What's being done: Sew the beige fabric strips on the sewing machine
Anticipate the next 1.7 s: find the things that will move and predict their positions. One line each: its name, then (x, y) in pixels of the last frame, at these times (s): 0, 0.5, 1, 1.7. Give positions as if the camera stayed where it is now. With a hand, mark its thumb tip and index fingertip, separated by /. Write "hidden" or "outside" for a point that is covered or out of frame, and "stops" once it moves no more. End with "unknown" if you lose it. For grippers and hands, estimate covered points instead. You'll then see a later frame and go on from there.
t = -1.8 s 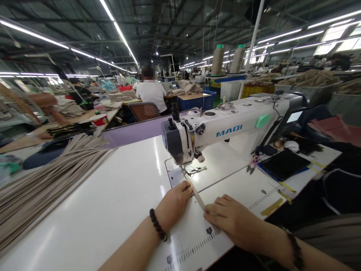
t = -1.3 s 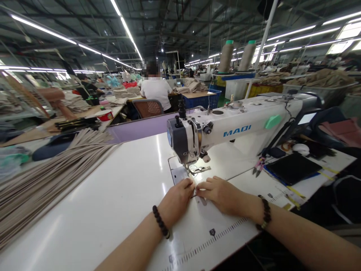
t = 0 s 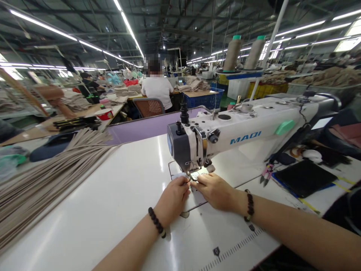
beige fabric strip: (190, 181) (189, 179) (190, 179) (150, 173)
left hand: (187, 190)/(193, 189) (180, 164)/(187, 163) (178, 166)/(181, 167) (176, 186)/(180, 190)

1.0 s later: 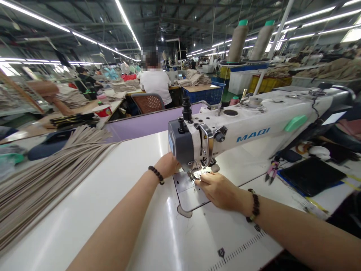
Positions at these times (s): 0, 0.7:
beige fabric strip: (192, 178) (150, 172)
left hand: (180, 164)/(182, 166) (178, 185)/(182, 189)

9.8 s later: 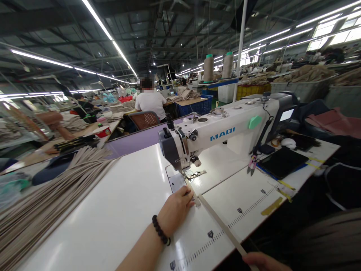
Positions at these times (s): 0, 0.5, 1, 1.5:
beige fabric strip: (217, 219) (212, 211) (205, 207) (201, 205)
left hand: (193, 201)/(198, 199) (188, 192)/(193, 190) (186, 190)/(191, 186) (187, 191)/(191, 186)

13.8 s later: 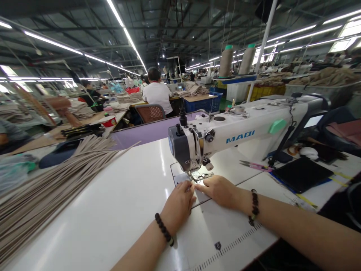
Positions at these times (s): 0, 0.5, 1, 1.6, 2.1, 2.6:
beige fabric strip: (193, 184) (189, 176) (189, 176) (159, 157) (146, 175) (208, 227)
left hand: (193, 195)/(199, 190) (182, 171)/(189, 171) (180, 165)/(185, 165) (177, 175)/(179, 178) (181, 186)/(181, 192) (220, 240)/(222, 254)
right hand: (206, 189)/(196, 187) (204, 185)/(197, 186) (203, 184)/(196, 185) (203, 185)/(196, 186) (203, 184)/(197, 186) (207, 224)/(207, 236)

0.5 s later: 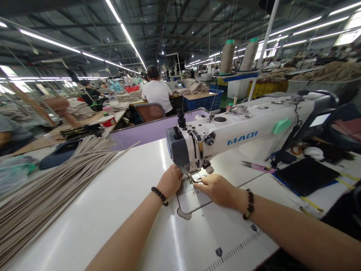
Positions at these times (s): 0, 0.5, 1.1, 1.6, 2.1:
beige fabric strip: (189, 178) (190, 178) (158, 159) (145, 178) (208, 235)
left hand: (182, 173)/(189, 173) (180, 166)/(185, 167) (177, 177)/(179, 181) (181, 189)/(180, 195) (222, 250)/(224, 263)
right hand: (204, 188)/(197, 189) (204, 187)/(197, 188) (204, 188)/(197, 188) (204, 187)/(197, 189) (208, 232)/(207, 244)

